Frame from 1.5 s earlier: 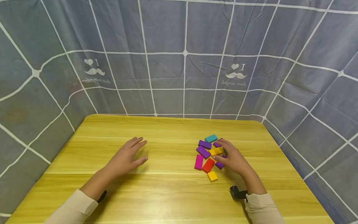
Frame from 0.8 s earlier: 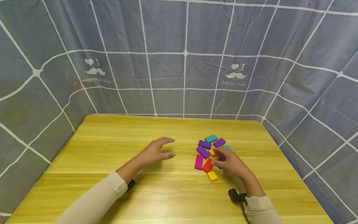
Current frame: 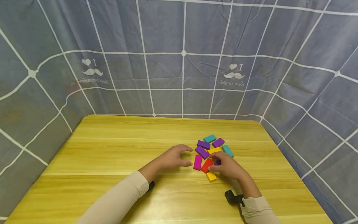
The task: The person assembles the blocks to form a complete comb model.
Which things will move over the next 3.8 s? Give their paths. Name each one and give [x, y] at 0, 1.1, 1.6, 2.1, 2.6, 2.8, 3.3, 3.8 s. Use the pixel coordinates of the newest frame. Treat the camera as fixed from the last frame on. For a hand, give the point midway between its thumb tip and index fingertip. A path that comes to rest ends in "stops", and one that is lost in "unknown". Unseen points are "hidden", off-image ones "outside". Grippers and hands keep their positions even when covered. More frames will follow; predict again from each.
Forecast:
magenta block: [197, 162] [199, 162] [198, 162] [198, 162] [196, 162] [196, 162] [196, 162] [190, 155]
left hand: [191, 157] [198, 163] [197, 163] [196, 163] [195, 163] [194, 162] [194, 163] [188, 156]

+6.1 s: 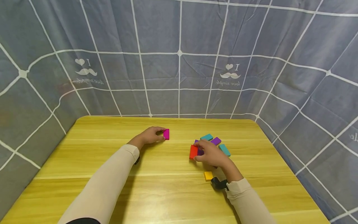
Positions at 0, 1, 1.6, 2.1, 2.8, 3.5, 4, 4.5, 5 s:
red block: [194, 152] [168, 147] stops
right hand: [192, 152] [166, 147] [167, 146] [166, 145] stops

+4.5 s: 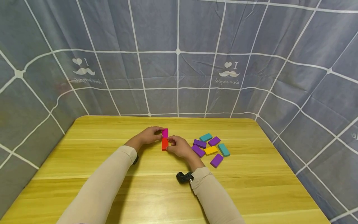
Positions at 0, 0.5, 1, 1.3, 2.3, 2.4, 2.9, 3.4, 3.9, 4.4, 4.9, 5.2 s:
purple block: [199, 151] [199, 151] [199, 151] [199, 151] [199, 151] [199, 151] [197, 152] [194, 156] [193, 156] [192, 156] [185, 156] [177, 156]
left hand: [161, 133] [162, 136] [161, 144] [162, 145] stops
right hand: [164, 144] [166, 142] [167, 142] [167, 142] [183, 143] [187, 143] [194, 149] [192, 155] [191, 156] [191, 156] [184, 156] [175, 157]

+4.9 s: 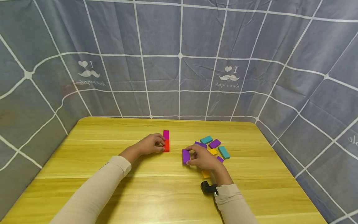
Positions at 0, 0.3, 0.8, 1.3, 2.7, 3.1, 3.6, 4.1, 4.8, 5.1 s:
purple block: [186, 157] [178, 157] [168, 158] stops
left hand: [162, 149] [162, 149] [162, 149] [162, 148] [163, 145] [162, 151] [162, 156] stops
right hand: [184, 158] [176, 158] [167, 159] [167, 159] [165, 157] [167, 156] [169, 156] [178, 155] [206, 167] [206, 171]

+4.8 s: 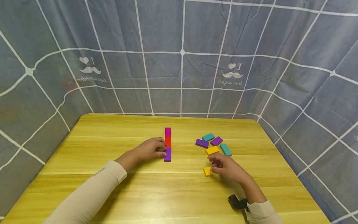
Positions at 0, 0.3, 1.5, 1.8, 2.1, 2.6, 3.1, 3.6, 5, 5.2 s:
short yellow block: [208, 172] [207, 172] [197, 163] [188, 161] [179, 163] [168, 165] stops
left hand: [164, 154] [164, 154] [164, 154] [164, 154] [164, 154] [164, 154] [164, 154] [163, 154] [165, 161] [165, 162]
right hand: [207, 165] [207, 169] [198, 164] [188, 161] [180, 163] [168, 166] [167, 166] [166, 166] [216, 152] [221, 155]

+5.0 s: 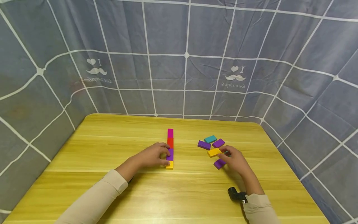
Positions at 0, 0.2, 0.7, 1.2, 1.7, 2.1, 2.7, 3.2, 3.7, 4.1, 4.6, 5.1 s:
purple block: [220, 163] [220, 163] [220, 163] [220, 163] [219, 163] [220, 162] [213, 160] [192, 161] [176, 175] [173, 179] [169, 178] [168, 177]
right hand: [217, 153] [223, 156] [222, 162] [219, 163] [219, 163] [219, 164] [212, 162] [191, 163] [176, 174] [173, 179] [168, 178] [168, 178]

